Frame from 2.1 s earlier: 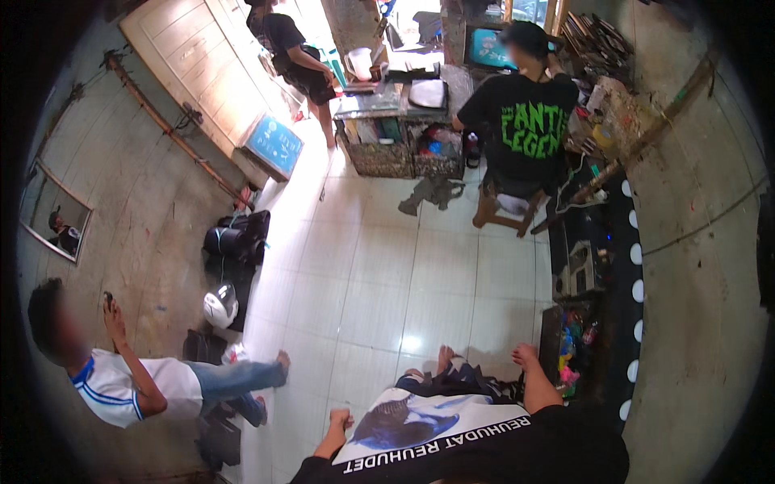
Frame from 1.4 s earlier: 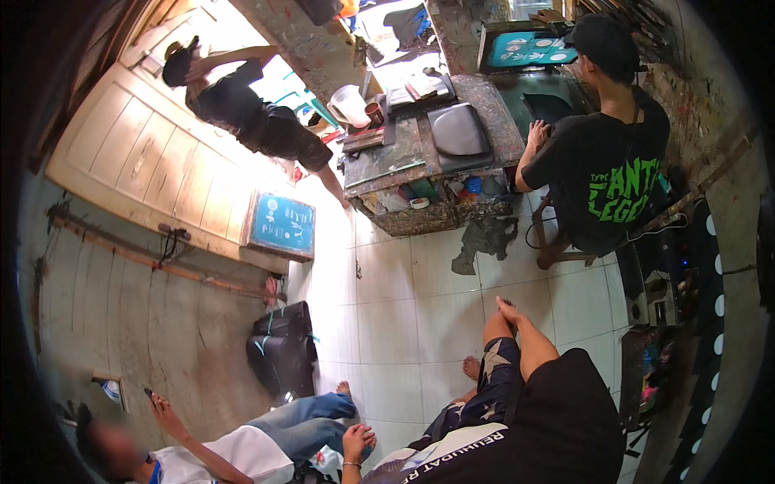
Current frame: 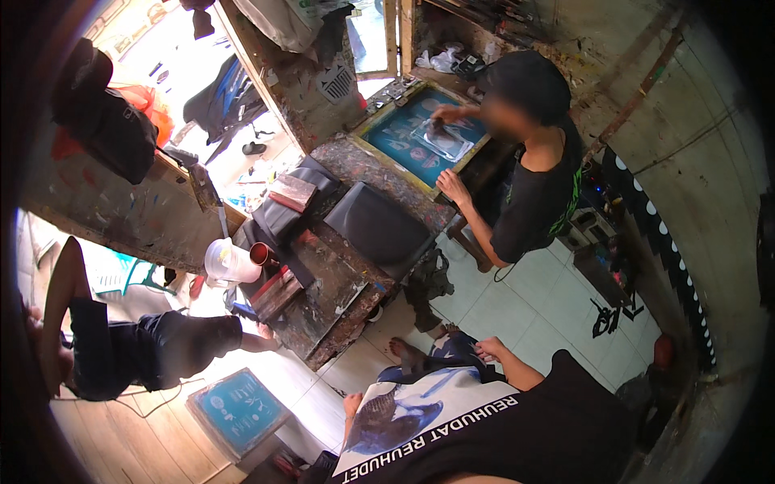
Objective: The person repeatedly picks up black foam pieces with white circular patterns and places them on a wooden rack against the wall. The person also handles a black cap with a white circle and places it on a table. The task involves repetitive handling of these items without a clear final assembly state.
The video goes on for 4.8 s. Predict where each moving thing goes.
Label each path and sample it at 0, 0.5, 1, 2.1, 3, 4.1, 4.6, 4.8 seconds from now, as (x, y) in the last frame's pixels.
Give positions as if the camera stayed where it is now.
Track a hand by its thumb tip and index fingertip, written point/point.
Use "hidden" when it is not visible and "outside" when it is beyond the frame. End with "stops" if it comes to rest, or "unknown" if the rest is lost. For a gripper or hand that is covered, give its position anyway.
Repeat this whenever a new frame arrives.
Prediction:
black foam piece with white circle: hidden hidden hidden (369, 239) (326, 307) (305, 327) (302, 316) (302, 317)
left hand: (358, 393)/(357, 393) (347, 350)/(350, 350) (349, 378)/(350, 378) (339, 396)/(342, 397) (289, 320)/(301, 313) (269, 335)/(267, 327) (261, 321)/(258, 311) (262, 321)/(259, 314)
right hand: (475, 344)/(476, 347) (463, 320)/(463, 322) (438, 292)/(438, 294) (383, 257)/(389, 262) (354, 285)/(351, 283) (338, 313)/(333, 304) (336, 303)/(334, 298) (338, 302)/(335, 296)

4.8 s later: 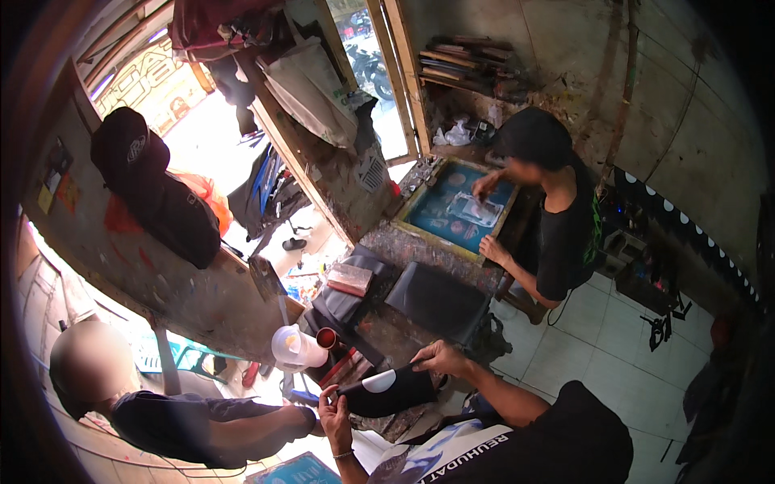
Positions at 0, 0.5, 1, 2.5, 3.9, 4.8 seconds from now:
black foam piece with white circle: (383, 387) (368, 386) (374, 380) (355, 433) (656, 245) (643, 193)
black foam piece with white circle: hidden hidden hidden (406, 322) (698, 212) (642, 121)
left hand: (343, 395)/(339, 389) (339, 399)/(338, 397) (345, 396)/(342, 393) (324, 441)/(321, 437) (639, 235)/(638, 232) (636, 191)/(634, 190)
right hand: (415, 369)/(411, 365) (451, 357)/(450, 359) (459, 327)/(458, 330) (427, 330)/(429, 330) (708, 228)/(708, 229) (649, 136)/(651, 126)

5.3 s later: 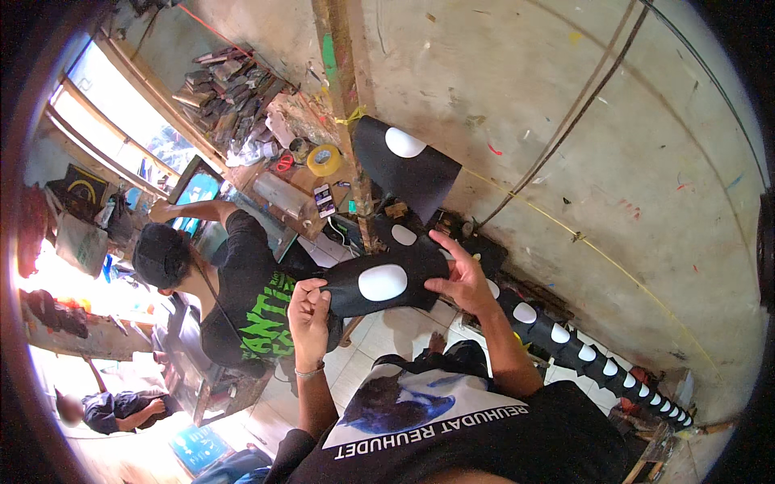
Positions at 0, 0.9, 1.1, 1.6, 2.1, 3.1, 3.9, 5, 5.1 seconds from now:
black foam piece with white circle: (383, 282) (474, 197) (474, 195) (478, 208) stops
black foam piece with white circle: hidden hidden hidden (196, 341) (196, 341) (193, 342) (172, 405) (163, 411) (164, 411)
left hand: (328, 292)/(326, 286) (352, 295)/(355, 292) (357, 305)/(359, 303) (357, 375)/(353, 372) (335, 476)/(338, 474) (236, 454)/(241, 453) (168, 406)/(167, 401) (156, 423)/(158, 422) (157, 424)/(159, 423)
right hand: (429, 280)/(435, 241) (519, 218)/(530, 200) (516, 217)/(530, 198) (462, 306)/(464, 293) (321, 411)/(321, 404) (198, 347)/(200, 345) (172, 395)/(171, 384) (225, 358)/(227, 358) (223, 358)/(226, 359)

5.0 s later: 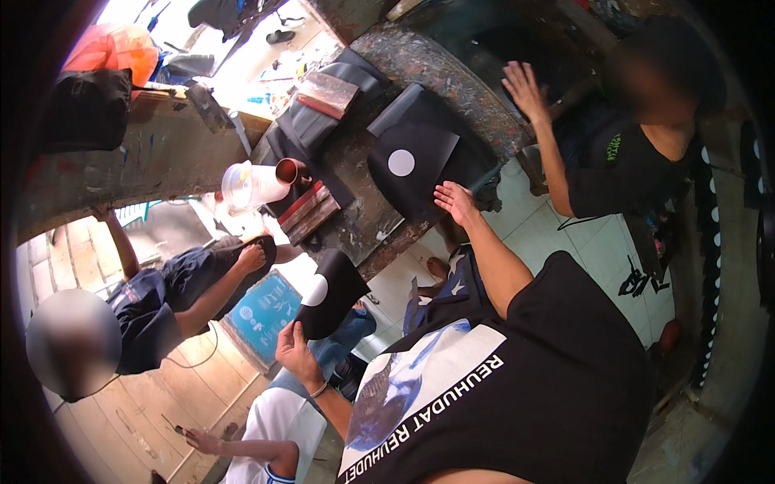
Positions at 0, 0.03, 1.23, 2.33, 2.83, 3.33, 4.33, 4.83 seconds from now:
black foam piece with white circle: (322, 294) (324, 295) (345, 363) (503, 287) (630, 355) (677, 299) (711, 244) (755, 258)
black foam piece with white circle: (406, 163) (406, 163) (404, 159) (595, 320) (619, 391) (694, 343) (755, 212) (756, 217)
left hand: (296, 325)/(297, 322) (298, 327)/(298, 323) (330, 387)/(328, 385) (481, 282)/(474, 270) (629, 336)/(630, 332) (668, 281)/(666, 276) (700, 240)/(698, 239) (748, 249)/(748, 245)
right hand: (448, 182)/(443, 184) (444, 182)/(440, 184) (432, 164)/(442, 166) (608, 322)/(613, 314) (613, 394)/(614, 394) (688, 355)/(684, 360) (752, 228)/(756, 224) (745, 260)/(750, 238)

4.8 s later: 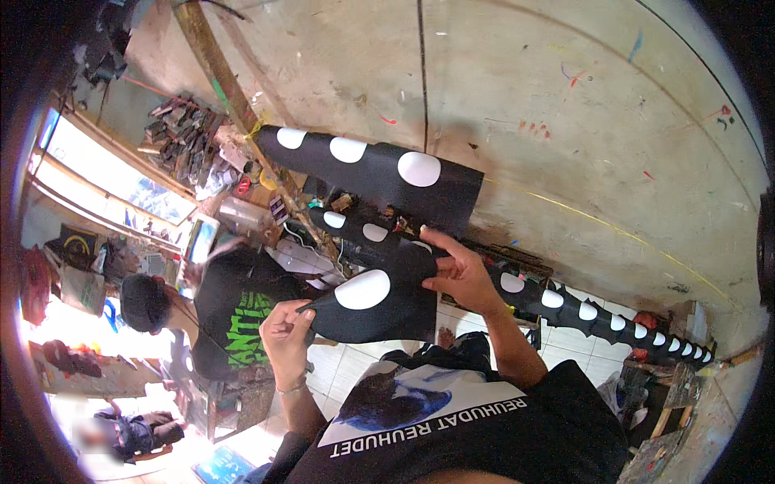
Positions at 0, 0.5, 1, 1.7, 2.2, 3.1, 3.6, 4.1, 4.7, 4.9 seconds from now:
black foam piece with white circle: (367, 293) (504, 190) (495, 201) (519, 189) stops
black foam piece with white circle: hidden hidden hidden (191, 364) (191, 364) (182, 391) (180, 421) (183, 426) (189, 437) (187, 444)
left hand: (313, 311)/(309, 305) (369, 276)/(373, 272) (369, 301)/(374, 302) (320, 429)/(320, 429) (374, 476)/(376, 477) (233, 450)/(237, 448) (185, 433)/(187, 428) (177, 432)/(179, 430) (190, 449)/(190, 448) (189, 457)/(190, 457)
right hand: (426, 289)/(427, 238) (563, 235)/(564, 218) (544, 222)/(555, 198) (337, 385)/(334, 376) (232, 385)/(237, 387) (186, 396)/(185, 391) (168, 409)/(169, 408) (180, 414)/(176, 406) (216, 381)/(219, 382) (225, 367)/(227, 369)

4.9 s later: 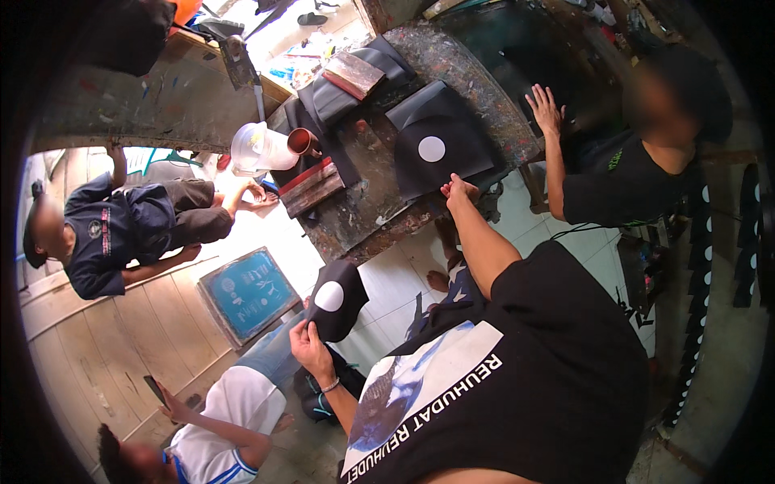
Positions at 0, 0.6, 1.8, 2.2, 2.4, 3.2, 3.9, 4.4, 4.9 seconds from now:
black foam piece with white circle: (333, 298) (352, 270) (665, 289) (688, 272) (699, 269) (707, 312) (735, 338) stops
black foam piece with white circle: (435, 150) (432, 146) (688, 379) (745, 342) (745, 326) (742, 320) stops
left hand: (311, 323)/(308, 320) (321, 292)/(316, 288) (671, 285)/(672, 279) (694, 269)/(694, 265) (705, 268)/(705, 266) (713, 320)/(714, 317) (742, 329)/(748, 323) (647, 308)/(645, 303) (613, 311)/(609, 307)
right hand: (451, 174)/(453, 180) (494, 156)/(495, 151) (679, 390)/(677, 391) (732, 359)/(736, 358) (735, 340)/(740, 339) (730, 342)/(734, 340) (733, 360)/(734, 358) (730, 355)/(730, 351) (660, 330)/(659, 326)

